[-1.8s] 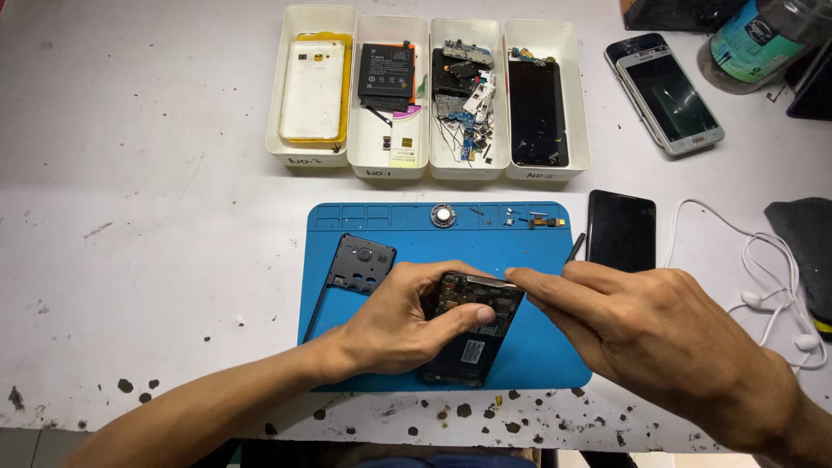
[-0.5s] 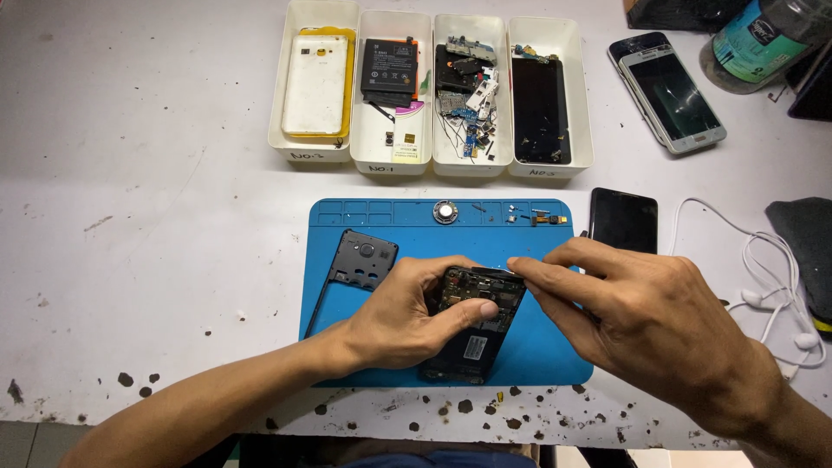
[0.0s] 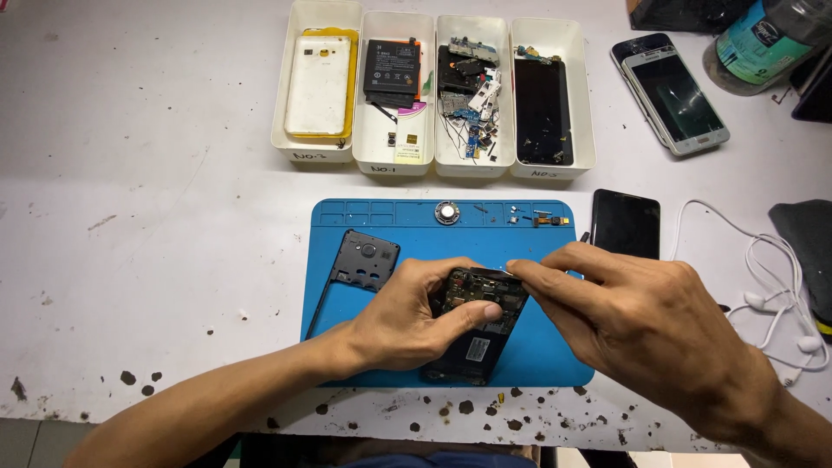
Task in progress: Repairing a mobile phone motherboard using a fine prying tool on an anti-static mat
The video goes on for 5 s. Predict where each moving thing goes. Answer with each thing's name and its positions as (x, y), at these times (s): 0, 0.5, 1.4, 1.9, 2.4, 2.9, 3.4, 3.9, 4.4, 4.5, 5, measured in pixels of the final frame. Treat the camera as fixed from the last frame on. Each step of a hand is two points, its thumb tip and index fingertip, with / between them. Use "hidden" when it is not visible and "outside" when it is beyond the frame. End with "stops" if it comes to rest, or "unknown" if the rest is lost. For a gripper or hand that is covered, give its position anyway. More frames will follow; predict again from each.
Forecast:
metal prying tool: (598, 287) (593, 288) (595, 273) (618, 275) (592, 284) (608, 277) (590, 293) (584, 290) (573, 291) stops
left hand: (497, 307)/(493, 308) (497, 310)/(501, 302) (498, 312)/(503, 278) (497, 311)/(500, 292) (497, 311)/(492, 300) (498, 314)/(499, 302) (498, 314)/(495, 295) (460, 259)/(465, 274) (452, 265)/(464, 276) (450, 272)/(459, 283) (446, 268)/(455, 282)
right hand: (541, 287)/(513, 265) (534, 286)/(509, 267) (531, 274)/(512, 267) (555, 282)/(538, 265) (528, 286)/(516, 268) (538, 281)/(521, 269) (519, 312)/(509, 292) (528, 293)/(513, 284) (524, 285)/(509, 277) (522, 283)/(508, 275) (518, 285)/(502, 275)

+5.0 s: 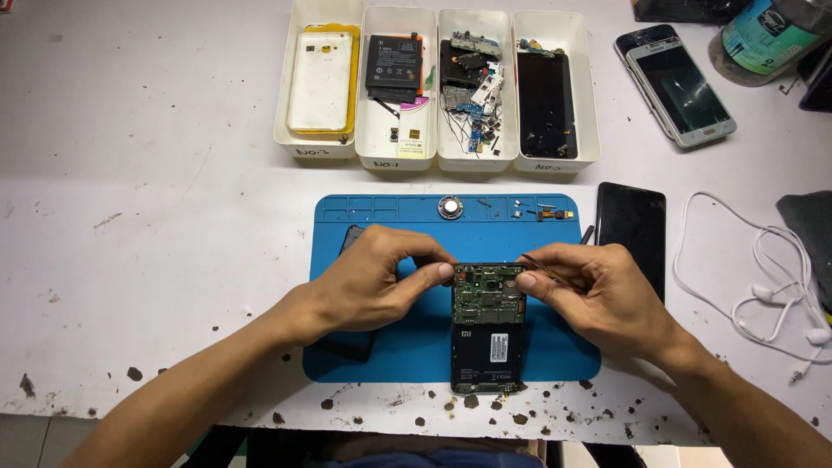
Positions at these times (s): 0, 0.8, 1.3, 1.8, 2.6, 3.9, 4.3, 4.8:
opened phone with exposed motherboard: (489, 328) (482, 299) (481, 287) (469, 285) stops
metal prying tool: (575, 286) (553, 250) (580, 249) (565, 240) (557, 243) stops
left hand: (448, 261)/(458, 276) (434, 278)/(457, 220) (436, 306)/(438, 276) (430, 321)/(442, 280) (431, 323)/(445, 299) (430, 315)/(448, 311) (434, 312)/(441, 277) (442, 317)/(446, 269)
right hand: (521, 278)/(505, 268) (487, 256)/(483, 241) (530, 257)/(523, 238) (509, 240)/(505, 229) stops

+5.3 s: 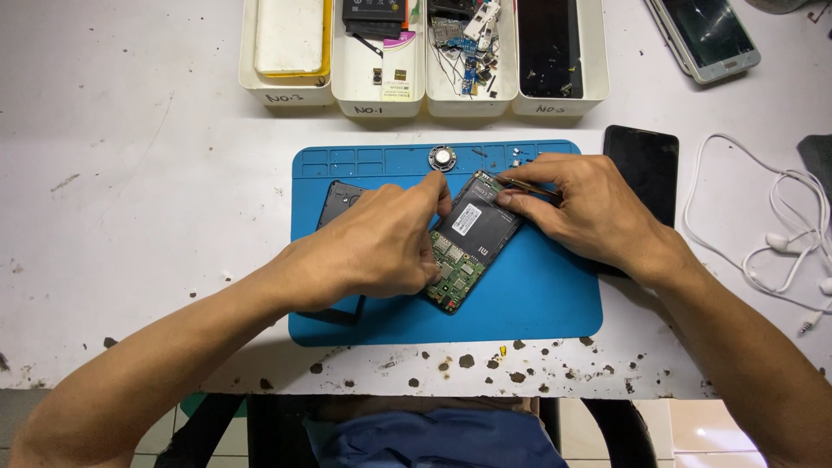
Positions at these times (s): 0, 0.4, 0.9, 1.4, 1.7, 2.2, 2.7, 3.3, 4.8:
opened phone with exposed motherboard: (468, 241) (466, 241) (466, 241) (466, 242) (467, 241) (469, 244) (469, 246) (472, 250) (462, 260)
metal prying tool: (559, 196) (558, 195) (558, 195) (558, 196) (558, 195) (565, 194) (565, 196) (568, 208) (571, 229)
left hand: (435, 272)/(447, 218) (428, 277)/(428, 200) (428, 278)/(432, 187) (428, 275)/(431, 173) (432, 276)/(435, 195) (424, 277)/(424, 226) (433, 274)/(434, 209) (410, 280)/(433, 287) (456, 328)/(455, 317)
right hand: (507, 191)/(498, 174) (507, 192)/(498, 175) (505, 190)/(497, 172) (506, 193)/(498, 175) (505, 192)/(501, 179) (508, 189)/(513, 184) (510, 191)/(511, 187) (512, 197)/(513, 181) (493, 242)/(480, 184)

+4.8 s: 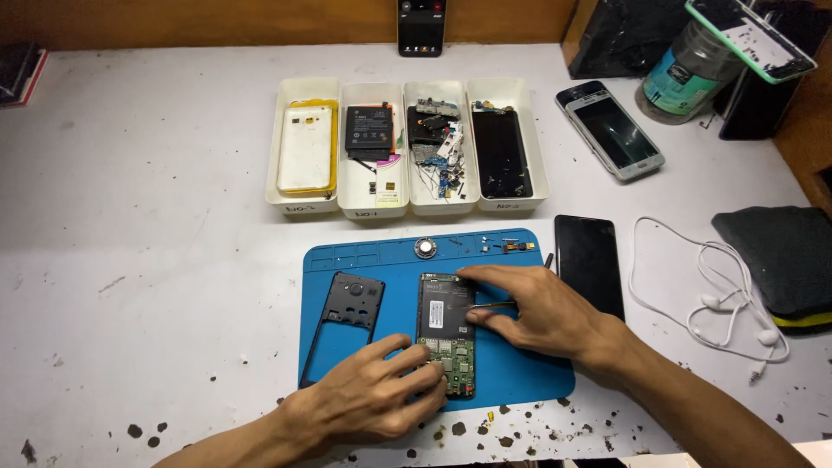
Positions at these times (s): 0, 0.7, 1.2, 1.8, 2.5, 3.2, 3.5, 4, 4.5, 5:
metal prying tool: (533, 303) (530, 302) (529, 299) (525, 300) (502, 375) (510, 372) (522, 343) (551, 305) (572, 300) (551, 301)
left hand: (444, 395)/(443, 384) (435, 386)/(439, 375) (433, 385)/(436, 381) (428, 381)/(438, 371) (428, 383)/(427, 370) (420, 374)/(431, 368) (423, 376)/(428, 371) (430, 380)/(438, 372) (430, 380)/(442, 361) (434, 388)/(441, 363)
right hand: (472, 317)/(457, 270) (471, 317)/(459, 276) (473, 317)/(460, 274) (474, 317)/(462, 273) (459, 406)/(438, 370) (466, 402)/(436, 371) (491, 371)/(467, 347) (519, 320)/(500, 300) (553, 298)/(535, 283) (519, 309)/(506, 294)

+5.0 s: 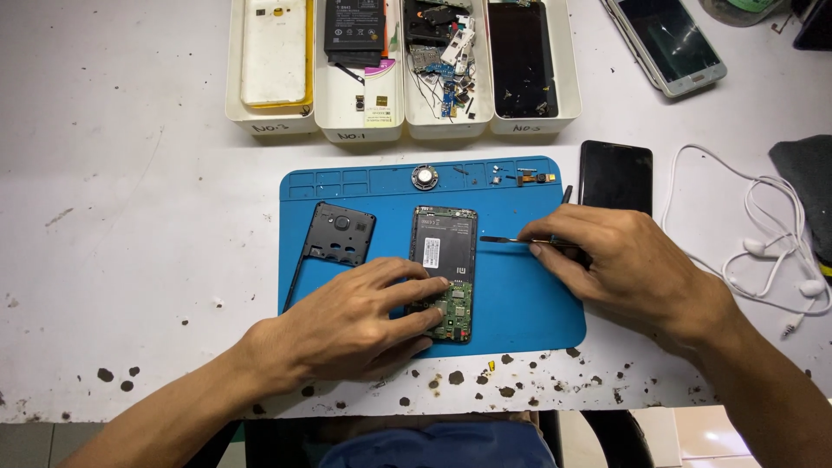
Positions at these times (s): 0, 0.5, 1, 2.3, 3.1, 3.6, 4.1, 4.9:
metal prying tool: (572, 243) (580, 233) (581, 172) (611, 149) (519, 137) (505, 142) stops
left hand: (430, 339)/(439, 313) (431, 338)/(440, 310) (438, 317)/(441, 256) (437, 362)/(452, 243) stops
right hand: (533, 252)/(518, 234) (517, 265)/(533, 250) (586, 149)/(571, 145) (561, 169)/(528, 194) (482, 188)/(487, 179) (473, 195)/(480, 189) (474, 199)/(479, 191) (476, 192)/(482, 183)

